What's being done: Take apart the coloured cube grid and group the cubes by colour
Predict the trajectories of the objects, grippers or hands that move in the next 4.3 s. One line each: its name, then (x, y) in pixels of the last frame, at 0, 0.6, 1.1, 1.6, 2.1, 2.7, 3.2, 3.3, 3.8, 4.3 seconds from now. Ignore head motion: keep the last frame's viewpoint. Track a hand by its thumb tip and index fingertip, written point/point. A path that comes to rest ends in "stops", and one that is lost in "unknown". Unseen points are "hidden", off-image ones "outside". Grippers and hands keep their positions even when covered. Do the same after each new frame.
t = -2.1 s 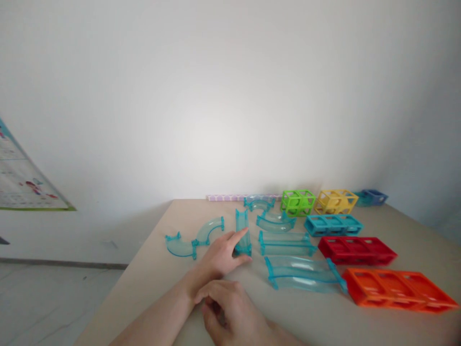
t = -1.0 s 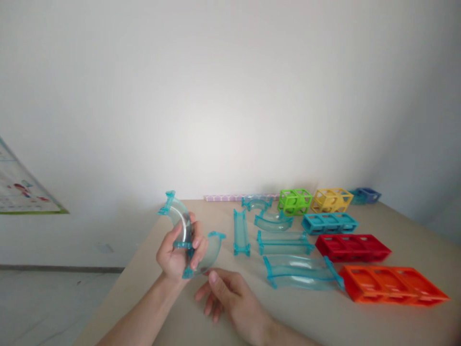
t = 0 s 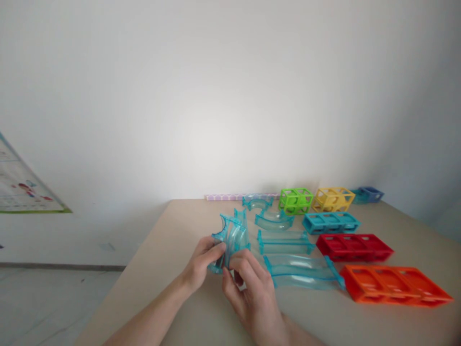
curved translucent blue track piece: (224, 242) (212, 255) (198, 252) (209, 270) (211, 273) (212, 249) (212, 256) (211, 256) (211, 257) (204, 228)
curved translucent blue track piece: (236, 240) (223, 257) (222, 272) (227, 277) (225, 268) (219, 250) (219, 254) (219, 255) (219, 254) (207, 226)
left hand: (223, 244)/(219, 260) (218, 245)/(220, 247) (208, 247)/(207, 248) (215, 285)/(224, 270) (221, 280)/(221, 266) (218, 243)/(215, 218) (220, 236)/(220, 227) (219, 233)/(219, 226) (219, 232)/(221, 227) (200, 218)/(192, 209)
right hand: (228, 272)/(227, 280) (224, 271)/(227, 281) (227, 260)/(226, 279) (228, 251)/(219, 264) (229, 248)/(218, 263) (213, 264)/(220, 269) (223, 254)/(224, 295) (223, 254)/(224, 291) (221, 254)/(224, 292) (216, 265)/(206, 295)

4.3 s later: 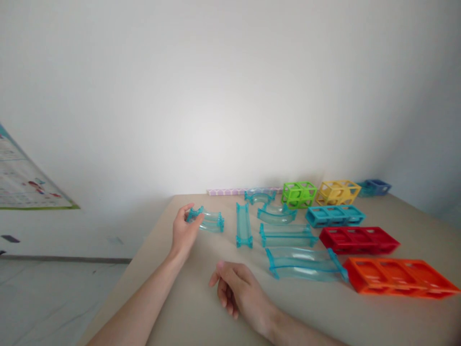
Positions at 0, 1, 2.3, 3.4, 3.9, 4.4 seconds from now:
curved translucent blue track piece: (206, 222) (219, 217) stops
curved translucent blue track piece: (209, 220) (222, 216) stops
purple and white snake puzzle: (243, 191) (243, 191) (244, 191) (242, 165) (255, 265) (235, 275)
left hand: (203, 212)/(194, 203) (224, 232)/(224, 231) (215, 199)/(220, 191) (191, 201)/(192, 200) (192, 221)/(193, 216) (196, 211)/(209, 211)
right hand: (219, 257)/(210, 286) (205, 278)/(214, 298) (208, 291)/(212, 301) (224, 250)/(210, 278) (251, 234)/(212, 257) (229, 256)/(215, 248)

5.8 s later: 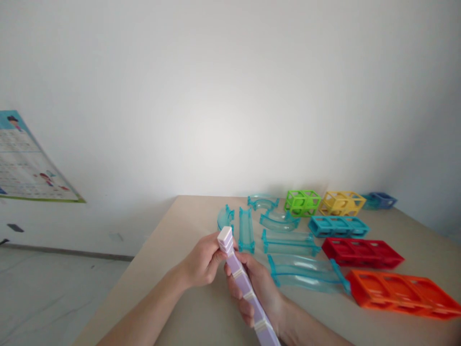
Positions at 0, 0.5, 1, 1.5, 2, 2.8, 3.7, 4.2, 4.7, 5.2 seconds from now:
purple and white snake puzzle: (246, 290) (248, 291) (241, 276) (241, 282) (243, 278) (245, 281) (242, 282) (237, 281) (232, 281) (232, 269)
left hand: (226, 252)/(236, 250) (224, 260)/(236, 261) (213, 247)/(228, 230) (221, 258)/(230, 243) (221, 254)/(229, 249) (230, 245)/(234, 247) (233, 240)/(232, 243) (235, 238)/(229, 241) (233, 234)/(237, 241) (222, 230)/(220, 242)
right hand: (236, 253)/(221, 268) (234, 260)/(229, 282) (239, 261)/(241, 292) (235, 260)/(248, 307) (239, 252)/(237, 286) (239, 249)/(228, 269) (240, 246)/(227, 263) (238, 248)/(224, 269) (232, 252)/(224, 285) (234, 259)/(225, 288)

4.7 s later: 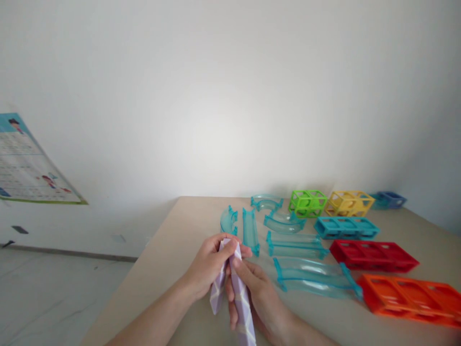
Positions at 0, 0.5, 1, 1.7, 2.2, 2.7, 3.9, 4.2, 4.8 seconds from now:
purple and white snake puzzle: (238, 286) (238, 274) (228, 280) (229, 277) (219, 271) (213, 282) (241, 250) stops
left hand: (238, 237)/(242, 243) (226, 233)/(225, 245) (222, 229)/(214, 252) (232, 243)/(234, 261) (215, 228)/(223, 248) (218, 257)/(221, 265) (234, 254)/(240, 260) (235, 248)/(240, 259) (238, 253)/(245, 259)
right hand: (237, 256)/(229, 290) (239, 264)/(231, 294) (224, 279)/(227, 301) (221, 296)/(228, 323) (219, 294)/(219, 325) (225, 294)/(221, 343) (237, 269)/(230, 286) (231, 268)/(229, 291) (236, 265)/(230, 284)

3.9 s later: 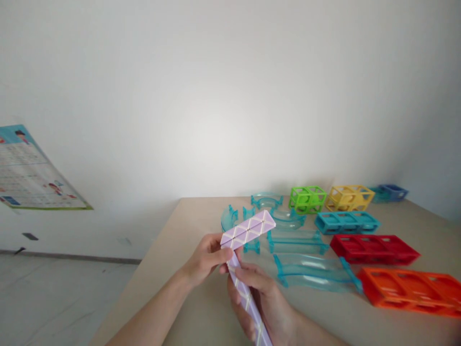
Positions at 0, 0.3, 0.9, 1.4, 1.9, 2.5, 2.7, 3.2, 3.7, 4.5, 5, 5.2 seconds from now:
purple and white snake puzzle: (240, 248) (240, 248) (243, 247) (249, 266) (240, 298) (221, 272) (211, 265) (209, 260) (210, 264) (216, 259) (226, 264) (233, 255)
left hand: (233, 252)/(239, 258) (234, 246)/(240, 257) (237, 250)/(244, 256) (229, 261)/(239, 259) (213, 262)/(241, 275) (201, 224)/(211, 232) (191, 219)/(200, 229) (185, 219)/(205, 229) (185, 221)/(205, 231) (208, 242)/(222, 248) (227, 247)/(229, 243) (231, 246)/(238, 240)
right hand: (236, 266)/(230, 283) (230, 265)/(229, 288) (235, 263)/(231, 281) (236, 263)/(226, 288) (236, 266)/(215, 315) (240, 257)/(214, 300) (227, 285)/(211, 304) (223, 281)/(215, 308) (226, 279)/(220, 311) (225, 269)/(215, 299) (223, 270)/(219, 290) (230, 273)/(220, 303)

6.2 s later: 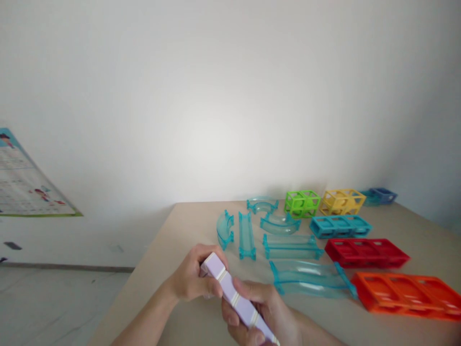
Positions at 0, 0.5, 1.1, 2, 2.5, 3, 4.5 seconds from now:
purple and white snake puzzle: (225, 284) (217, 276) (216, 278) (224, 275) (224, 276) (225, 271) (235, 256)
left hand: (225, 291)/(227, 273) (231, 268)/(222, 266) (224, 272)/(220, 268) (231, 249)/(224, 251) (232, 247)/(225, 252) (218, 237)/(223, 243) (226, 250)/(227, 245)
right hand: (233, 275)/(234, 321) (234, 265)/(233, 296) (230, 287)/(225, 303) (231, 270)/(230, 303) (222, 279)/(229, 304) (224, 277)/(221, 278) (254, 246)/(253, 250)

